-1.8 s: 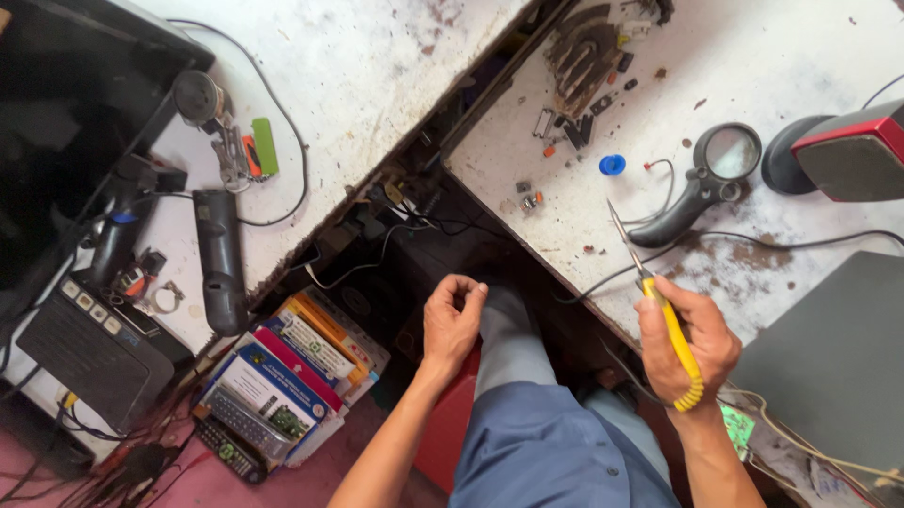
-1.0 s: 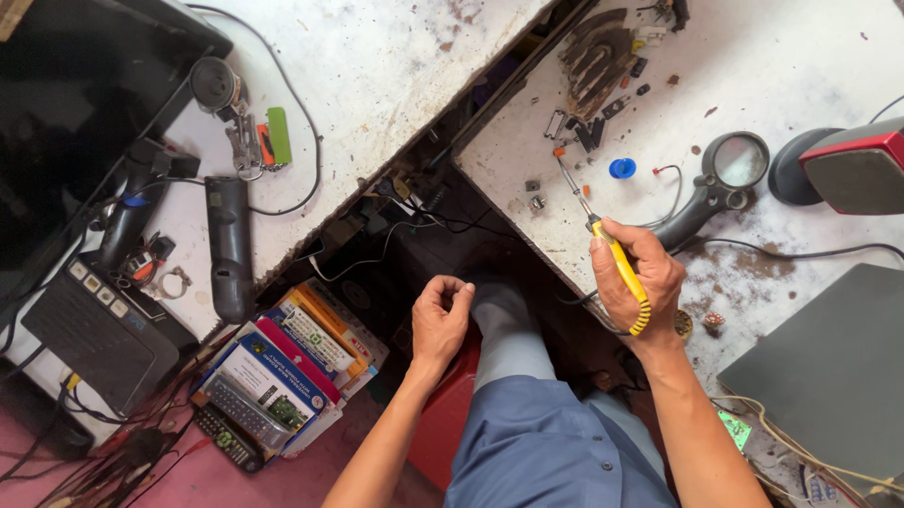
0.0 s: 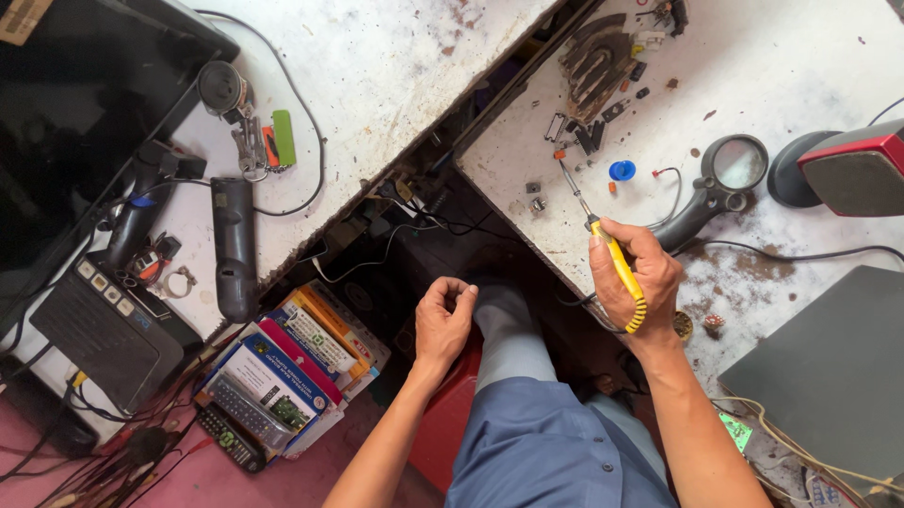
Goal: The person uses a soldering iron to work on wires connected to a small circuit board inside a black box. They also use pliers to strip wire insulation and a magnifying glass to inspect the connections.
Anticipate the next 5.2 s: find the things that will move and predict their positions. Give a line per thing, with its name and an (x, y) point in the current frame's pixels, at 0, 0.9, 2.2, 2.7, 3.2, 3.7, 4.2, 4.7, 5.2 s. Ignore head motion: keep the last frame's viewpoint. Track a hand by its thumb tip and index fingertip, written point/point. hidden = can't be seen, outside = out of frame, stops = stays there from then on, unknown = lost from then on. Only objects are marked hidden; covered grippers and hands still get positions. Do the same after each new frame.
yellow soldering iron: (602, 234) outside outside outside outside outside outside outside outside
beige cable: (798, 452) (798, 452) (836, 457) (850, 467) (861, 476) (879, 485) (892, 497) outside outside
left hand: (473, 287)/(470, 294) (743, 404)/(739, 396) outside outside outside outside outside outside outside
right hand: (596, 238)/(607, 223) outside outside outside outside outside outside outside outside

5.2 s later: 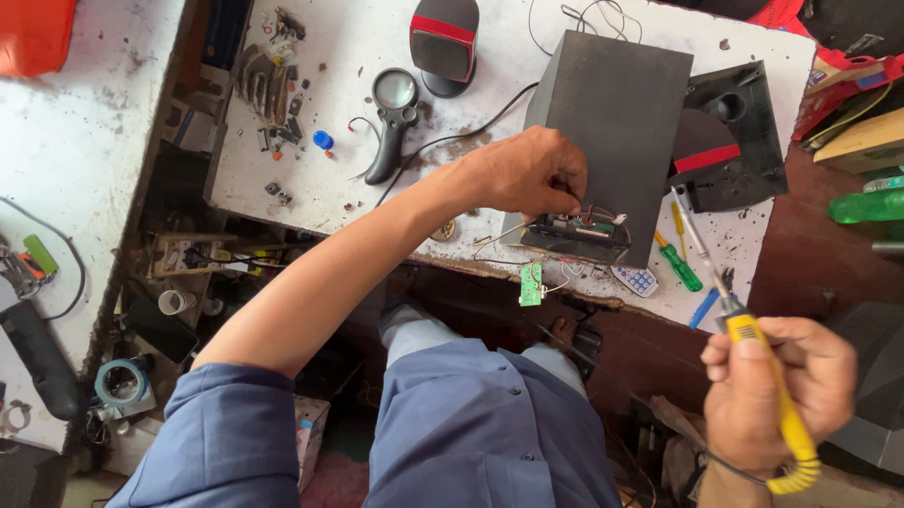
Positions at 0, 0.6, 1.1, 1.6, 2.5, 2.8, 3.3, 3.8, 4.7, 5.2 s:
yellow soldering iron: (743, 329) (394, 302) (256, 214) (233, 148) (249, 163) stops
beige cable: (508, 231) (480, 240) (480, 240) (480, 240) (555, 187) (644, 337) (660, 204) (673, 111) (681, 216) (566, 166)
left hand: (570, 208)/(568, 203) (426, 342)/(422, 322) (273, 233)/(263, 216) (244, 172)/(232, 157) (537, 178)/(537, 184) (614, 190)/(608, 165) (623, 146)/(632, 113) (592, 149)/(607, 105) (639, 207)/(666, 195) (424, 132)/(457, 128)
right hand: (755, 339)/(770, 330) (388, 330)/(398, 292) (445, 349)/(440, 326) (516, 336)/(515, 324) (557, 323)/(560, 309) (666, 283)/(643, 265) (747, 299)/(732, 258) (695, 209)/(678, 189) (689, 221)/(685, 214) (800, 254)/(770, 258)

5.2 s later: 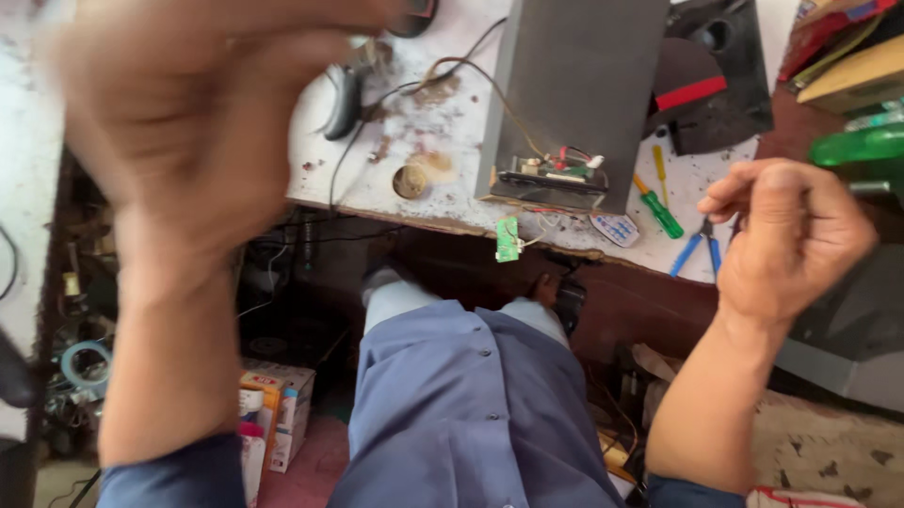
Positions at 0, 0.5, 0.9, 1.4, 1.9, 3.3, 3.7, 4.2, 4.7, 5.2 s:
blue-handled pliers: (701, 244) (701, 244) (697, 238) (788, 294) (694, 297) (615, 345) (596, 356) (621, 384) (543, 378) (543, 359)
beige cable: (459, 61) (374, 121) (466, 114) (597, 60) (574, 50) (585, 198) (600, 222) (603, 235) (616, 232) (613, 233)
left hand: (304, 40)/(337, 28) (228, 97)/(229, 54) (454, 170)/(480, 146) (551, 96)/(591, 63) (894, 119)/outside (559, 240)/(540, 228) (544, 258)/(550, 261) (527, 265)/(544, 264) (526, 273)/(532, 243) (521, 272)/(529, 238)
right hand: (773, 176)/(741, 185) (560, 288)/(564, 288) (674, 254)/(708, 242) (777, 269)/(763, 253) (721, 138)/(723, 125) (577, 280)/(570, 275) (576, 284)/(555, 281) (583, 348)/(585, 334) (548, 298)/(547, 271) (551, 293)/(555, 282)

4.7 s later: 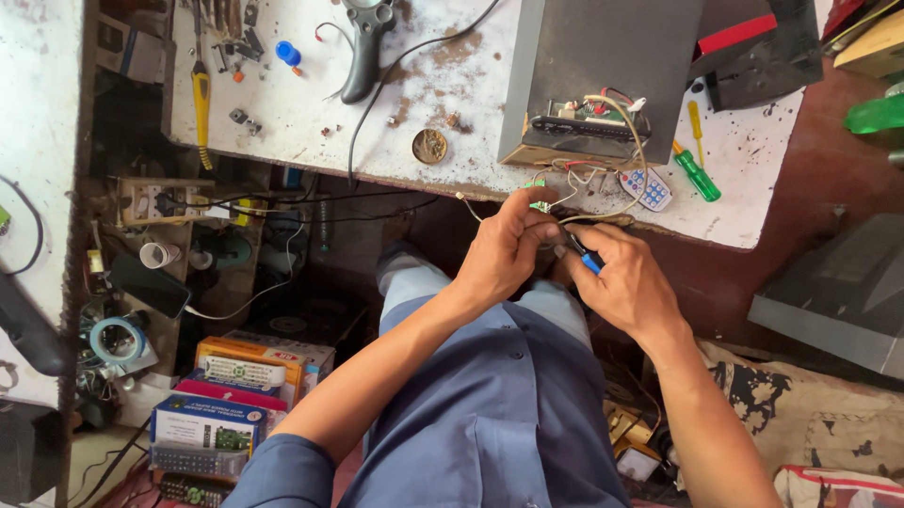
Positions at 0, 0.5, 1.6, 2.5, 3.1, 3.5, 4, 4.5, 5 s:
blue-handled pliers: (585, 254) (585, 251) (569, 268) (561, 305) (604, 238) (682, 290) (677, 270) (729, 247) (734, 208)
beige cable: (643, 176) (640, 176) (631, 113) (631, 113) (631, 113) (626, 147) (618, 138) (632, 124) (615, 106)
left hand: (544, 228)/(551, 195) (540, 227)/(548, 190) (369, 201)/(371, 194) (410, 125)/(422, 120) (459, 247)/(465, 237) (623, 265)/(685, 241) (685, 208)/(691, 199) (664, 245)/(710, 229) (678, 233)/(679, 212)
right hand: (567, 253)/(566, 225) (571, 249)/(575, 238) (547, 267)/(546, 258) (545, 297)/(554, 286) (576, 232)/(568, 214) (655, 266)/(653, 269) (667, 242)/(669, 236) (717, 229)/(734, 230) (718, 222)/(727, 212)

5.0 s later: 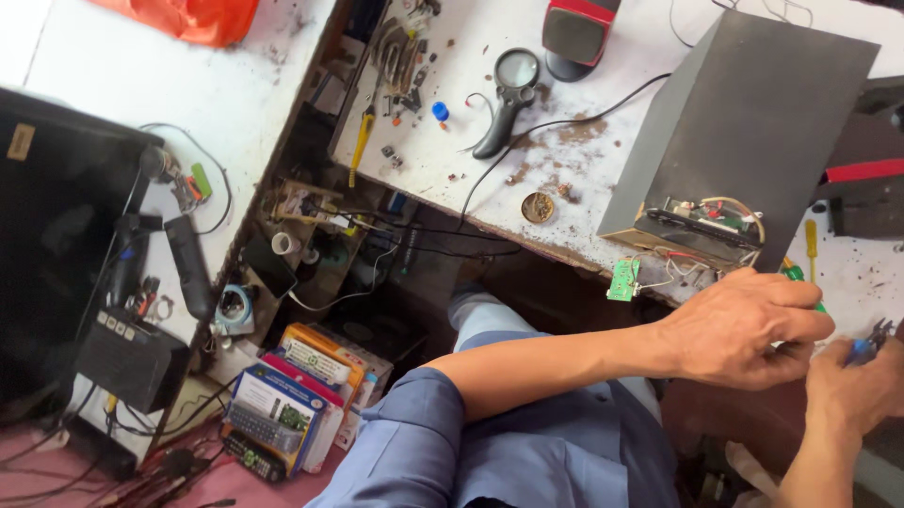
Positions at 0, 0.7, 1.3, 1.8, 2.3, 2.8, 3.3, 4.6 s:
yellow soldering iron: (367, 121) (367, 121) (367, 121) (324, 142) (581, 321) outside outside (855, 488)
blue-handled pliers: (867, 346) (855, 335) (813, 348) stops
beige cable: (756, 226) (732, 244) hidden hidden (669, 285) (749, 254) (760, 260) (750, 262)
left hand: (806, 360)/(810, 340) (757, 369)/(819, 350) (514, 261)/(513, 255) (322, 180)/(315, 175) (546, 389)/(539, 371) (685, 330)/(735, 342) (805, 347)/(858, 349) (836, 339)/(841, 324)
right hand: (845, 356)/(858, 348) (830, 336)/(861, 334) (727, 379)/(725, 377) (555, 319)/(553, 312) (537, 348)/(560, 345) outside outside outside/(860, 486)

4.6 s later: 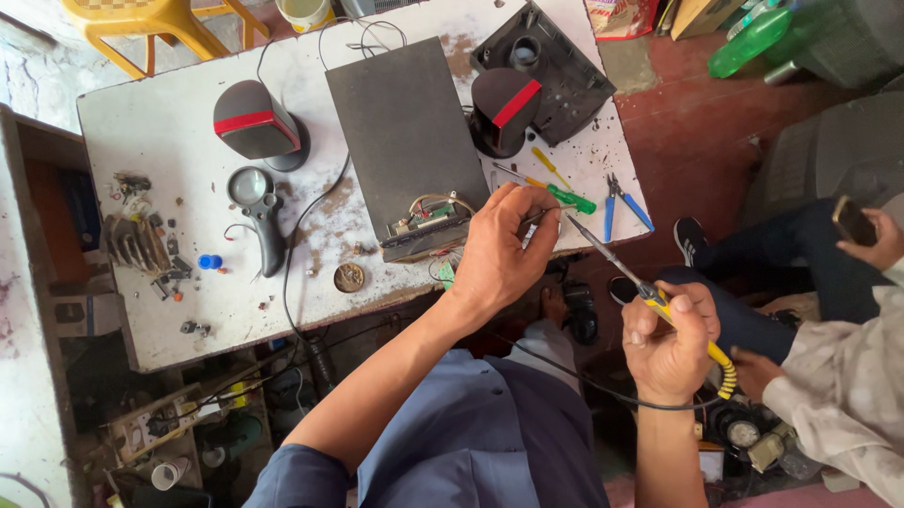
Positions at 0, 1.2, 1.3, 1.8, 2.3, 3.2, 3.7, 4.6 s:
yellow soldering iron: (657, 301) (650, 295) (650, 295) (646, 293) (642, 290) (636, 285) (638, 284) (584, 219)
left hand: (555, 217)/(551, 204) (547, 212)/(545, 208) (548, 211)/(544, 209) (546, 209)/(540, 210) (539, 204)/(539, 212) (535, 203)/(538, 217) (530, 201)/(535, 221) (547, 245)/(544, 236)
right hand: (683, 300)/(663, 295) (672, 298)/(657, 289) (672, 297)/(656, 288) (666, 294)/(654, 284) (665, 292)/(652, 288) (656, 284)/(646, 276) (663, 285)/(651, 286) (558, 239)/(566, 222)

